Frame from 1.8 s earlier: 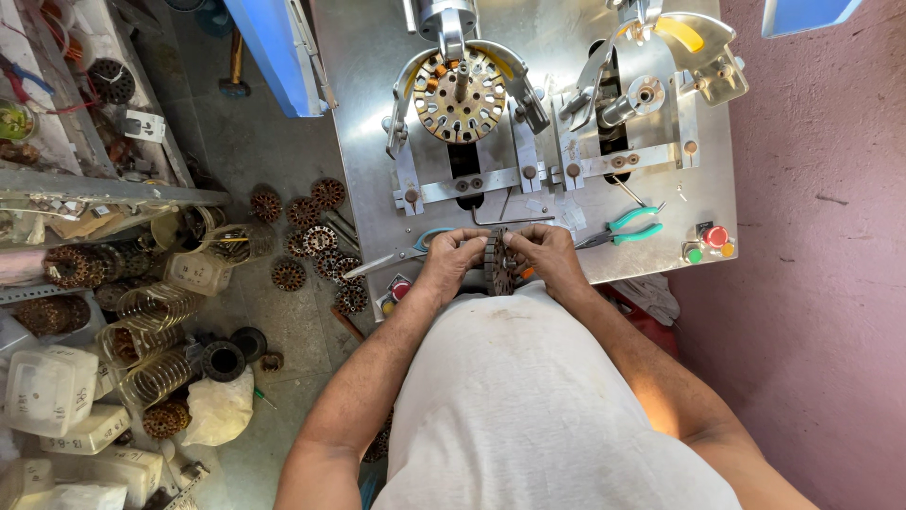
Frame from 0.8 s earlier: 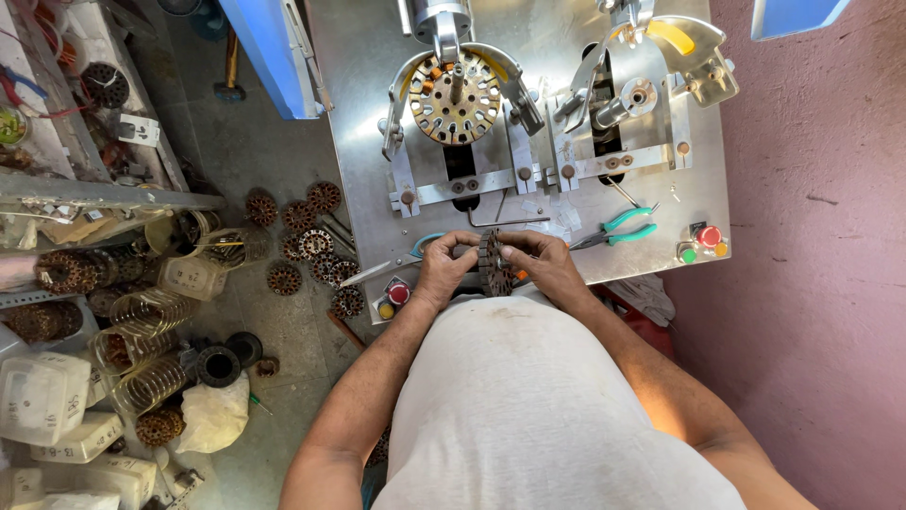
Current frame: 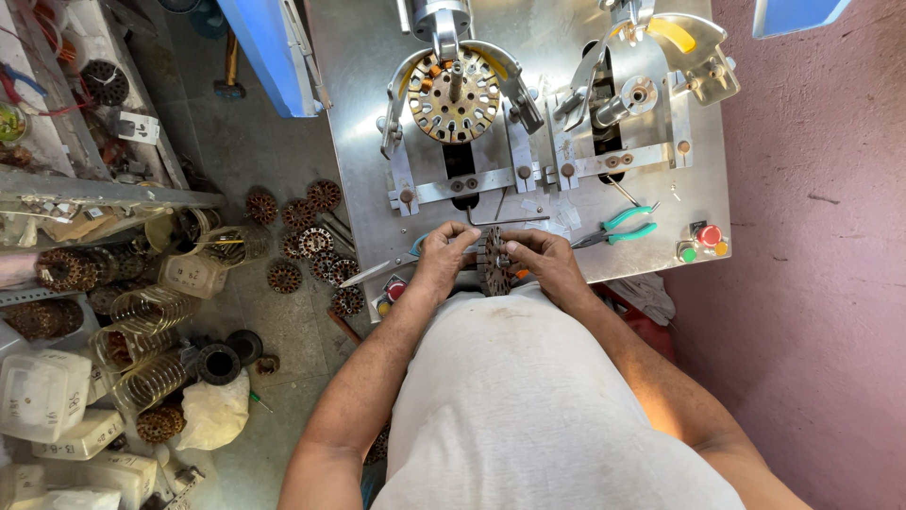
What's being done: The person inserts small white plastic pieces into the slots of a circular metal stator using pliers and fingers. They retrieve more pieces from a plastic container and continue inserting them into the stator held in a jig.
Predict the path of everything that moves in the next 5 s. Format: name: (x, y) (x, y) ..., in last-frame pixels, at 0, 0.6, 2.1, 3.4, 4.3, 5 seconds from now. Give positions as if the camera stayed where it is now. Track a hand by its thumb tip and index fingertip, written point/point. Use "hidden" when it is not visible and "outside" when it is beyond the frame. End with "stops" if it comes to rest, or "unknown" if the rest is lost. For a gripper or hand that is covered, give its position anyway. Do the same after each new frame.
dark brown slotted stator: (494, 262) (495, 262) (475, 239) stops
pile of small white plastic pieces: (565, 217) (565, 217) (565, 217) (565, 217) (574, 251) (549, 241)
small handful of white plastic pieces: hidden hidden (452, 253) (485, 291) (537, 325) hidden
left hand: (476, 230)/(477, 234) (481, 236)/(486, 238) (443, 247)/(447, 243) (482, 279)/(488, 275) (563, 302)/(555, 323) (591, 344)/(561, 352)
right hand: (510, 245)/(503, 237) (509, 246)/(503, 238) (538, 298)/(530, 286) (567, 235)/(546, 219) (587, 264)/(583, 240) (619, 391)/(631, 400)

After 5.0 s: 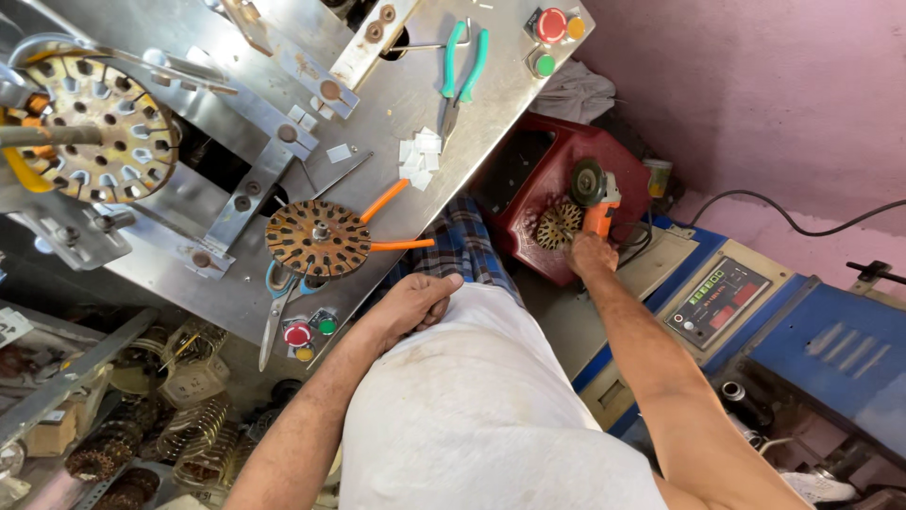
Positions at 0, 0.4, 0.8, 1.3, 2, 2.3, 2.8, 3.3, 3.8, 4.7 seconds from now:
brass-coloured stator with shaft: (559, 225) (546, 229) (526, 247) (478, 301) (479, 241) (515, 240) (507, 243) (454, 314) stops
pile of small white plastic pieces: (419, 157) (419, 157) (419, 157) (419, 157) (419, 157) (419, 157) (419, 157) (419, 157) (408, 152) (389, 141)
small handful of white plastic pieces: hidden hidden hidden hidden hidden (323, 356) (306, 374) (318, 373) (339, 357) (397, 281)
left hand: (460, 279)/(433, 313) (466, 289)/(477, 302) (456, 286)/(464, 288) (406, 359)/(400, 377) (361, 307)/(377, 339) (317, 306)/(337, 341) (304, 326)/(323, 361) (323, 326)/(326, 362) (337, 316)/(348, 345) (383, 248)/(411, 269)
right hand: (559, 241)/(578, 237) (566, 237)/(559, 241) (558, 281)/(545, 278) (500, 313)/(453, 273) (519, 269)/(511, 260) (521, 236)/(526, 228) (514, 238)/(521, 228) (328, 191)/(281, 189) (287, 186)/(234, 193) (368, 226)/(321, 210)

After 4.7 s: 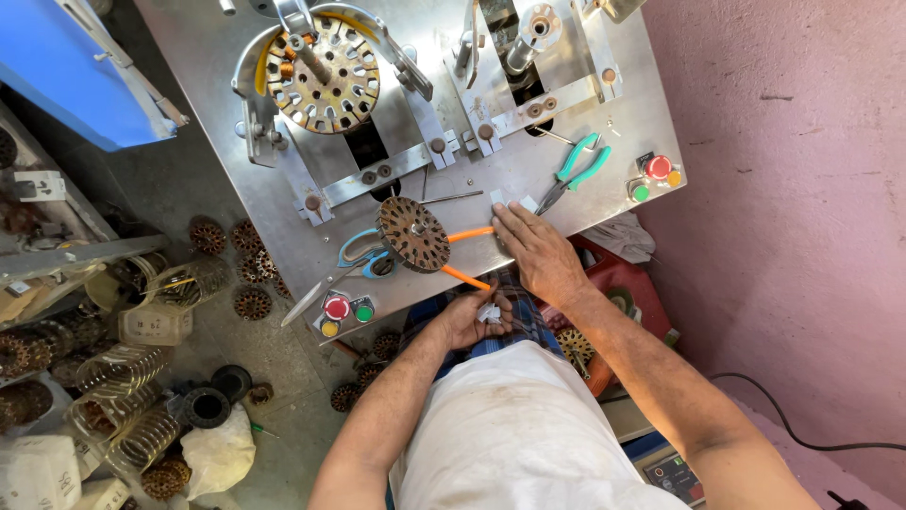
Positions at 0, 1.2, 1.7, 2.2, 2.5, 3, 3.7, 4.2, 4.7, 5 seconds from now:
pile of small white plastic pieces: (512, 205) (510, 284) (430, 332) hidden hidden hidden (144, 321) hidden hidden hidden
small handful of white plastic pieces: (490, 313) (506, 280) (375, 377) hidden hidden hidden outside hidden hidden hidden
left hand: (491, 280)/(507, 307) (500, 258)/(517, 265) (375, 340)/(385, 368) outside outside outside outside outside outside outside
right hand: (522, 247)/(497, 218) (531, 289)/(521, 270) (415, 347)/(401, 332) (149, 483)/outside outside outside outside outside outside (53, 334)/(71, 333)

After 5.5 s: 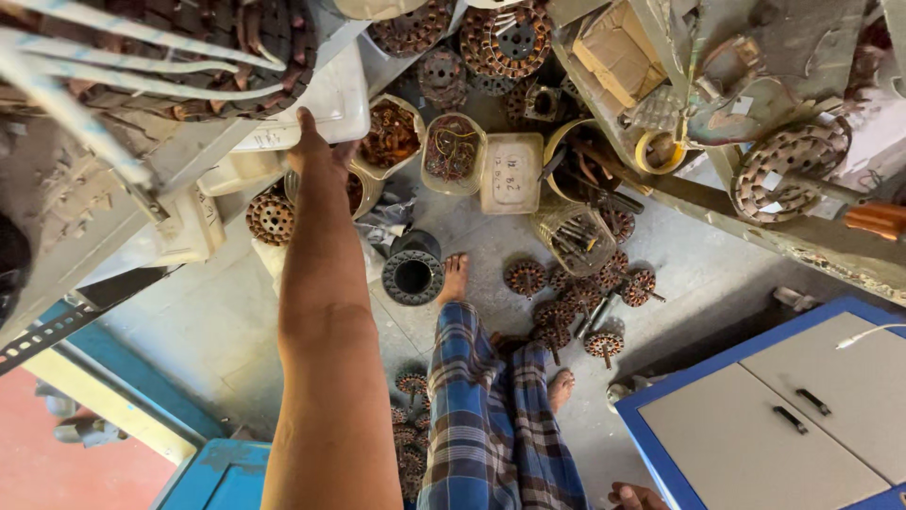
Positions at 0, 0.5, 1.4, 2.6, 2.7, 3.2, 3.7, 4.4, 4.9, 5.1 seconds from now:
translucent plastic container: (311, 111) (339, 194) outside outside outside outside outside (732, 229) (670, 100) (669, 119)
translucent lid marked 11-Bs: (311, 103) (340, 190) outside outside outside outside outside outside outside outside
left hand: (300, 103)/(313, 124) (345, 257)/(328, 254) outside outside outside outside outside outside/(764, 498) (739, 341)/(660, 291) (749, 357)/(660, 305)
right hand: (612, 455)/(606, 460) (611, 496)/(605, 485) outside outside outside outside outside outside unknown

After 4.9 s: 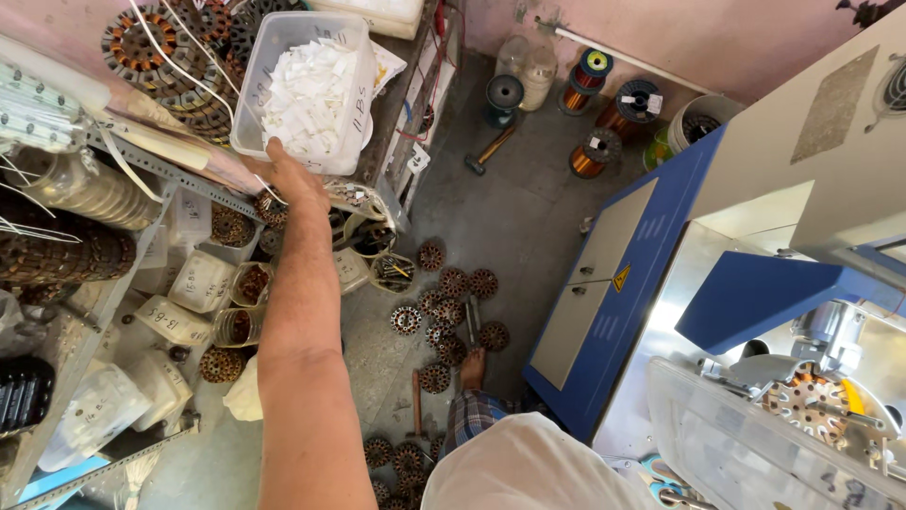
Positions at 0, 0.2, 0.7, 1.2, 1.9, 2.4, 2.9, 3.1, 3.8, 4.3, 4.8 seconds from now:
translucent plastic container: (304, 92) (314, 103) (316, 110) (316, 110) (316, 110) (316, 110) (316, 110) hidden hidden hidden hidden
translucent lid marked 11-Bs: (762, 471) (739, 440) (544, 269) (308, 38) hidden hidden hidden hidden hidden hidden hidden
bunch of white plastic slot inserts: hidden hidden hidden hidden (258, 124) (311, 75) (682, 437) outside outside outside outside
left hand: (274, 141)/(244, 151) (279, 144)/(246, 158) (282, 285)/(253, 281) (332, 480)/(310, 483) (361, 483)/(342, 480) (362, 454)/(346, 444) (482, 389)/(480, 367) (566, 453)/(570, 443) outside outside outside

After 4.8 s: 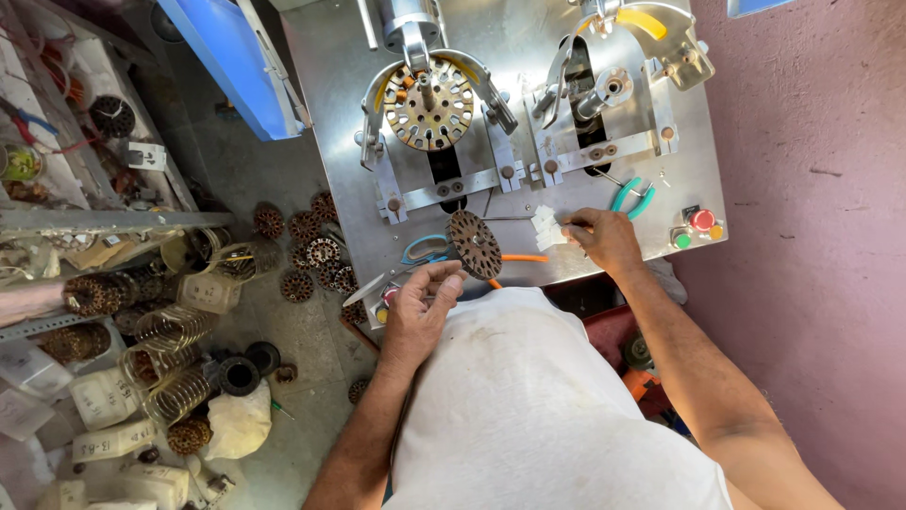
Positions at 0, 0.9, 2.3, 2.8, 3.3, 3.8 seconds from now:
single white plastic insert: (568, 229) (479, 291) (454, 258) (448, 257) (450, 256) hidden
left hand: (457, 282)/(457, 266) (476, 297)/(474, 289) (469, 276)/(437, 267) (466, 276)/(450, 259) (463, 273)/(448, 264) (457, 267)/(447, 257)
right hand: (565, 231)/(566, 219) (486, 296)/(477, 267) (466, 261)/(460, 251) (463, 256)/(457, 248) (486, 247)/(479, 237) (552, 248)/(551, 226)

